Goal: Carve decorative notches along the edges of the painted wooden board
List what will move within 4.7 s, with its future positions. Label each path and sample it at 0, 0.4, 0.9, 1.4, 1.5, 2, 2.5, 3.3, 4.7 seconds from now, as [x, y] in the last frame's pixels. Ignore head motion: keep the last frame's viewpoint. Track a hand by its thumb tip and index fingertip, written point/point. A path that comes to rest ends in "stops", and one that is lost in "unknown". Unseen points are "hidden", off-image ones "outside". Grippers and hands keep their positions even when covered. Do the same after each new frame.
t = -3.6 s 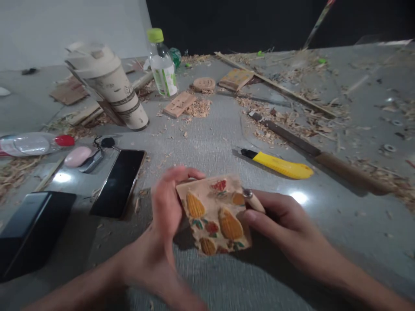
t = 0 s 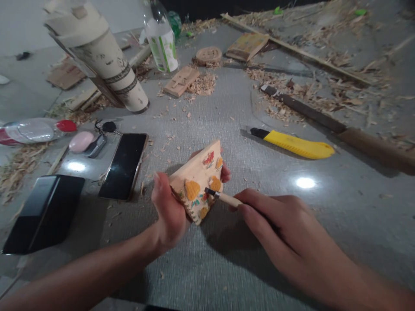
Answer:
painted wooden board: [198, 183] [200, 185] [199, 182] [200, 181] [200, 181] [201, 181] [201, 182] [202, 179] [210, 183]
left hand: [168, 150]/[223, 147] [179, 152]/[230, 139] [178, 154]/[224, 147] [177, 155]/[221, 146] [180, 154]/[222, 145] [162, 154]/[220, 146] [164, 153]/[222, 146] [175, 161]/[218, 142] [179, 206]/[224, 156]
right hand: [238, 205]/[236, 224] [240, 211]/[238, 225] [229, 200]/[235, 235] [232, 206]/[235, 230] [232, 206]/[236, 231] [233, 205]/[240, 233] [233, 203]/[239, 230] [235, 195]/[246, 230] [234, 207]/[247, 241]

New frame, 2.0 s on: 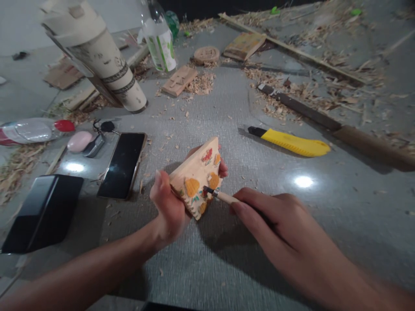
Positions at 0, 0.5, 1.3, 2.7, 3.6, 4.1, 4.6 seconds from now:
painted wooden board: [198, 179] [198, 179] [199, 177] [207, 180] [207, 179] [209, 183] [209, 184]
small wooden-handled carving knife: [228, 199] [228, 198] [229, 196] [231, 205] [233, 205] [233, 209] [234, 209]
left hand: [159, 152]/[217, 144] [161, 150]/[219, 145] [172, 159]/[215, 140] [176, 202]/[221, 154] [176, 192]/[222, 152] [191, 201]/[225, 155] unknown
right hand: [230, 202]/[237, 230] [230, 201]/[236, 226] [232, 193]/[243, 227] [231, 204]/[244, 238] [236, 205]/[256, 244] [228, 204]/[239, 238] [234, 203]/[249, 240]

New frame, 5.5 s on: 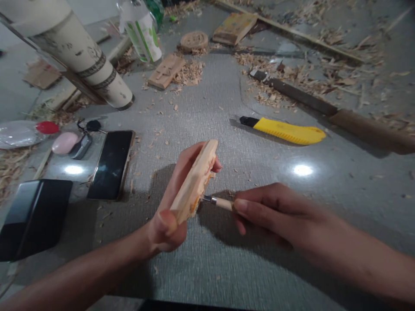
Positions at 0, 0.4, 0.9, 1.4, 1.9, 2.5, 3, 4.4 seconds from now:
painted wooden board: [195, 181] [198, 184] [183, 174] [181, 175] [190, 172] [193, 186] [192, 189] [172, 173]
small wooden-handled carving knife: [226, 205] [226, 207] [249, 164] [247, 165] [235, 192] [231, 198] [232, 200] [227, 185]
left hand: [158, 223]/[213, 152] [162, 218]/[214, 154] [130, 138]/[203, 141] [150, 136]/[195, 143] [159, 140]/[196, 131] [187, 139]/[206, 146] [201, 145]/[208, 150] [158, 131]/[196, 140]
right hand: [222, 199]/[238, 237] [223, 202]/[235, 236] [243, 169]/[258, 192] [245, 171]/[252, 189] [237, 199]/[236, 209] [230, 203]/[238, 219] [234, 207]/[247, 225] [220, 193]/[231, 202]

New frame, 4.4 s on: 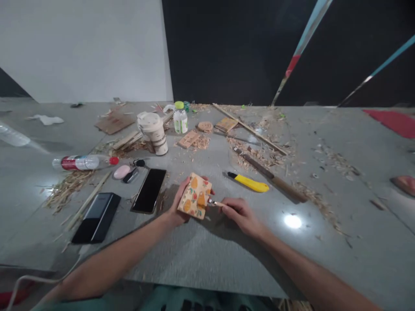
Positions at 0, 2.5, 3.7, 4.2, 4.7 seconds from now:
painted wooden board: [195, 196] [199, 199] [201, 192] [203, 194] [204, 195]
left hand: [194, 176]/[207, 181] [200, 180]/[211, 179] [203, 174]/[208, 173] [209, 178]/[211, 176] [209, 179]/[212, 175]
right hand: [217, 206]/[222, 216] [222, 200]/[224, 207] [217, 204]/[222, 212] [219, 205]/[223, 214] [215, 201]/[223, 217]

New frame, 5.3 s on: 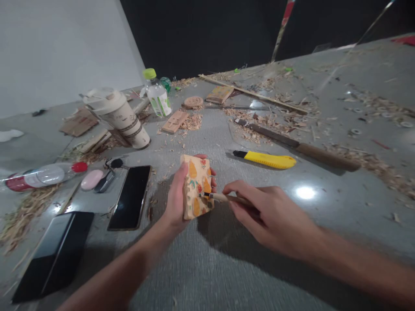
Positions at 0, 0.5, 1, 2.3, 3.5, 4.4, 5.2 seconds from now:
painted wooden board: [198, 187] [199, 187] [198, 185] [204, 191] [192, 182] stops
small wooden-handled carving knife: [223, 197] [220, 198] [221, 190] [225, 199] [219, 206] [219, 220] [219, 220]
left hand: [194, 161]/[205, 156] [198, 161]/[208, 156] [194, 157]/[208, 153] [207, 166]/[213, 164] [179, 159]/[205, 155] [176, 157]/[201, 155] [175, 160]/[197, 160]
right hand: [232, 203]/[225, 200] [233, 203]/[221, 202] [226, 190]/[222, 205] [226, 198]/[227, 211] [223, 195]/[236, 206] [215, 221]/[228, 223] [216, 227]/[223, 224]

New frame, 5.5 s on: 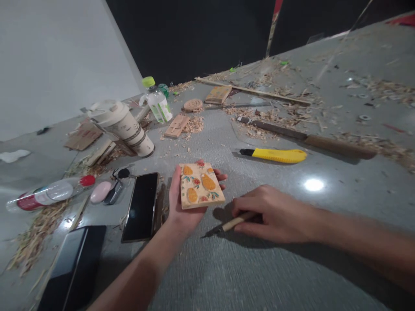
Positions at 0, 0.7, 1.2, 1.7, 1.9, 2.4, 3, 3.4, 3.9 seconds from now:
small wooden-handled carving knife: [235, 222] [235, 223] [232, 224] [235, 223] [233, 218] [235, 198] [235, 190] [239, 180] [238, 180]
left hand: [182, 163]/[204, 160] [183, 162]/[202, 156] [181, 165]/[201, 158] [181, 165]/[201, 159] [179, 164]/[199, 159] [183, 165]/[196, 156] [182, 165]/[200, 159] [183, 165]/[199, 159] [184, 166]/[203, 160]
right hand: [233, 230]/[239, 227] [234, 230]/[240, 228] [234, 232]/[238, 226] [234, 230]/[241, 227] [235, 220]/[240, 220] [236, 200]/[236, 202] [241, 191]/[242, 194] [246, 184]/[244, 185] [247, 184]/[246, 184]

